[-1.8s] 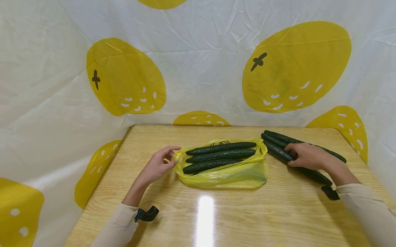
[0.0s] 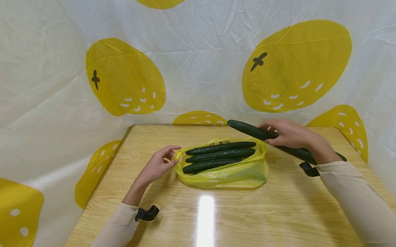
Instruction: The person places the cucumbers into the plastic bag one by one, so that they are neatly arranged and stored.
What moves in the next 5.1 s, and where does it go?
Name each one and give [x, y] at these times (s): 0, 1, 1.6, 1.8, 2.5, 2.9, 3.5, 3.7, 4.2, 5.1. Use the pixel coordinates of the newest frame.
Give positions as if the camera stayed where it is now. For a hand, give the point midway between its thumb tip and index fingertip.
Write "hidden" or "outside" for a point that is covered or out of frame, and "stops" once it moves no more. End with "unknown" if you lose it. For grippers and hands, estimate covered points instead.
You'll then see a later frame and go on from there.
thick dark green cucumber: [270, 139] [233, 135] [223, 140] [223, 143] [221, 159] [221, 163] stops
right hand: [267, 136] [238, 135] [227, 141] [228, 145] [223, 159] [223, 164] [224, 166] [224, 166] [231, 165] [247, 157]

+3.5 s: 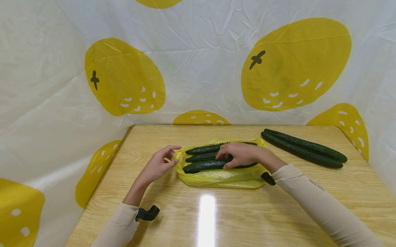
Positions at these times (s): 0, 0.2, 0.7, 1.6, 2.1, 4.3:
right hand: [223, 165] [224, 165] [230, 164] [246, 156] [259, 151] [301, 147]

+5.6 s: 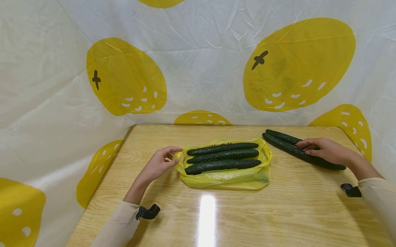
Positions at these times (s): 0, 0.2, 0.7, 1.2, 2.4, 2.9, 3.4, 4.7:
long curved dark green cucumber: [303, 154] [302, 155] [302, 158] [303, 161] [301, 156] [295, 150] [288, 146] [263, 145]
right hand: [306, 150] [306, 151] [302, 154] [301, 159] [300, 155] [294, 149] [288, 146] [265, 146]

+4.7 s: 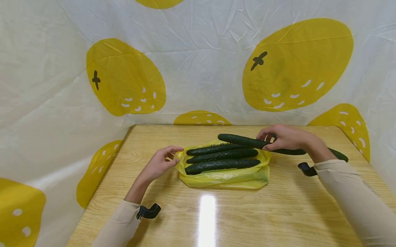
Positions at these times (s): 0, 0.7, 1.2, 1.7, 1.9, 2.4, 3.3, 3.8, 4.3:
long curved dark green cucumber: [262, 145] [247, 146] [235, 149] [228, 153] [226, 154] stops
right hand: [265, 146] [250, 147] [240, 150] [234, 153] [232, 154] [230, 156] [229, 157] [232, 156] [242, 154]

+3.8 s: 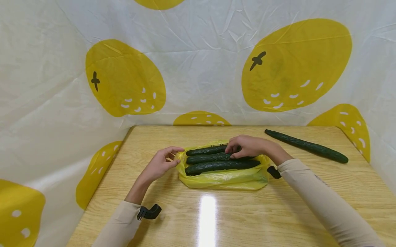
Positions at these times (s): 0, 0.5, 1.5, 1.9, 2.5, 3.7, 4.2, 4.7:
right hand: [232, 156] [242, 154] [264, 141] [271, 139] [281, 138] [297, 138] [304, 139] [309, 140]

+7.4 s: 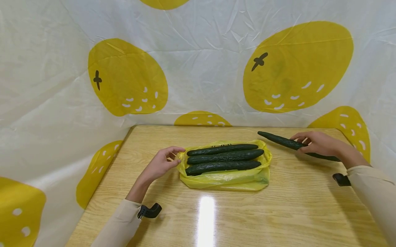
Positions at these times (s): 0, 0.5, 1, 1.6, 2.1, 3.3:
slender tapered dark green cucumber: [301, 147] [289, 142] [275, 137] [257, 137] [244, 141] [224, 147]
right hand: [298, 145] [290, 141] [277, 138] [260, 139] [248, 142] [230, 147]

